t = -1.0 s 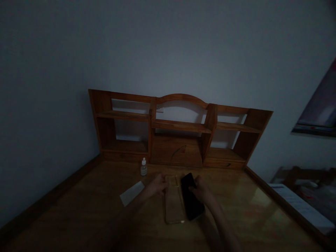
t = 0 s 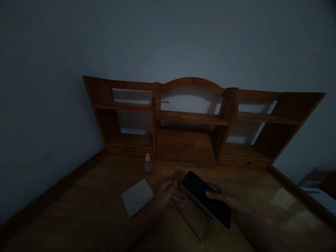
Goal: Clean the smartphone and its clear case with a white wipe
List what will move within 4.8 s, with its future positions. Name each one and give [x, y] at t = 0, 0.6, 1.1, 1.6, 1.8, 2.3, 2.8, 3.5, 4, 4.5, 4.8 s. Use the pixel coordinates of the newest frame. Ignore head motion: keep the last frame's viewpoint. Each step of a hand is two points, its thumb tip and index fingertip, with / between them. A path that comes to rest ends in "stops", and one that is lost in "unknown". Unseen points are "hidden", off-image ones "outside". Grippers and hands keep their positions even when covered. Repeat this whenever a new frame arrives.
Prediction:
black smartphone: [206, 199] [203, 208] [201, 203] [202, 202] [201, 202] [199, 202] [199, 203] [198, 203] stops
clear phone case: [193, 211] [192, 203] [194, 199] [194, 198] [195, 199] [198, 204] stops
left hand: [179, 179]/[181, 184] [175, 177]/[179, 181] [176, 177]/[179, 180] [174, 177]/[181, 179] [175, 179]/[181, 178] [178, 179]/[187, 184] [179, 181]/[188, 189] [181, 188]/[180, 171] [188, 197]/[182, 171] stops
right hand: [207, 195]/[199, 181] [205, 202]/[198, 188] [203, 196]/[199, 186] [204, 195]/[199, 185] [203, 195]/[198, 184] [201, 194]/[199, 183] [200, 195]/[200, 184] [200, 193]/[199, 184] [199, 194]/[199, 183] [199, 194]/[199, 183] [199, 195]/[197, 185]

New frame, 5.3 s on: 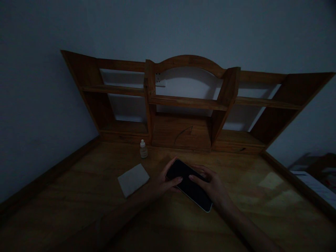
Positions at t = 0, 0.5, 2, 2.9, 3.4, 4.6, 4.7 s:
black smartphone: [190, 185] [188, 184] [185, 174] [185, 174] [185, 185] [184, 175] [184, 176]
clear phone case: [190, 185] [188, 184] [185, 175] [185, 175] [185, 185] [184, 177] [184, 177]
left hand: [182, 179]/[177, 157] [180, 177]/[175, 158] [171, 163]/[171, 158] [170, 162]/[170, 157] [174, 165]/[173, 159] [178, 172]/[180, 172] [178, 173]/[179, 173]
right hand: [192, 176]/[191, 166] [194, 173]/[192, 164] [199, 199]/[193, 161] [199, 187]/[192, 162] [193, 179]/[189, 186] [190, 177]/[184, 177] [189, 179]/[184, 179]

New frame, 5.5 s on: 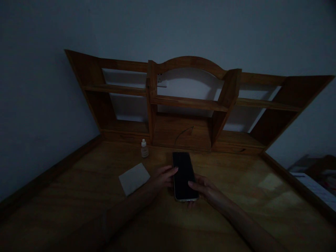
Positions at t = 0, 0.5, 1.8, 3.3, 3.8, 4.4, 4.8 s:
left hand: [178, 168]/[180, 170] [177, 168]/[178, 173] [181, 174]/[182, 178] [185, 181]/[185, 179] [184, 181]/[184, 178] [185, 187]/[186, 174] [186, 190]/[186, 169]

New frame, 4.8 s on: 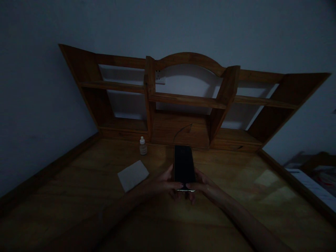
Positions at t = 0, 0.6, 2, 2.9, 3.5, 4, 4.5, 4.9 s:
black smartphone: [184, 167] [188, 175] [187, 184] stops
clear phone case: [184, 169] [188, 176] [187, 186] stops
left hand: [184, 186]/[184, 166] [184, 192]/[188, 173] [183, 179]/[182, 189] [182, 179]/[183, 186] [183, 176]/[181, 170] [182, 177]/[185, 168] [180, 176]/[182, 166] [181, 176]/[183, 165]
right hand: [188, 186]/[183, 170] [191, 172]/[188, 174] [191, 172]/[188, 180] [193, 168]/[192, 173] [195, 168]/[192, 174] [197, 167]/[194, 174] stops

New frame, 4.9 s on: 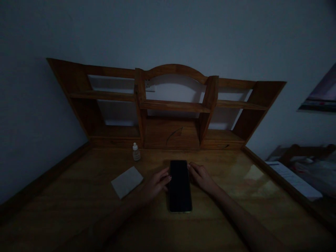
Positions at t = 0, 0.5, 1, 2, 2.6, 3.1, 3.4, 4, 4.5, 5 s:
right hand: [189, 166]/[188, 173] [187, 168]/[186, 173] [187, 168]/[185, 172] [189, 167]/[185, 172] [188, 167]/[186, 172] [188, 167]/[184, 172] [188, 167]/[184, 173] [187, 169]/[185, 173] [185, 171]/[184, 173] [185, 173]/[185, 176]

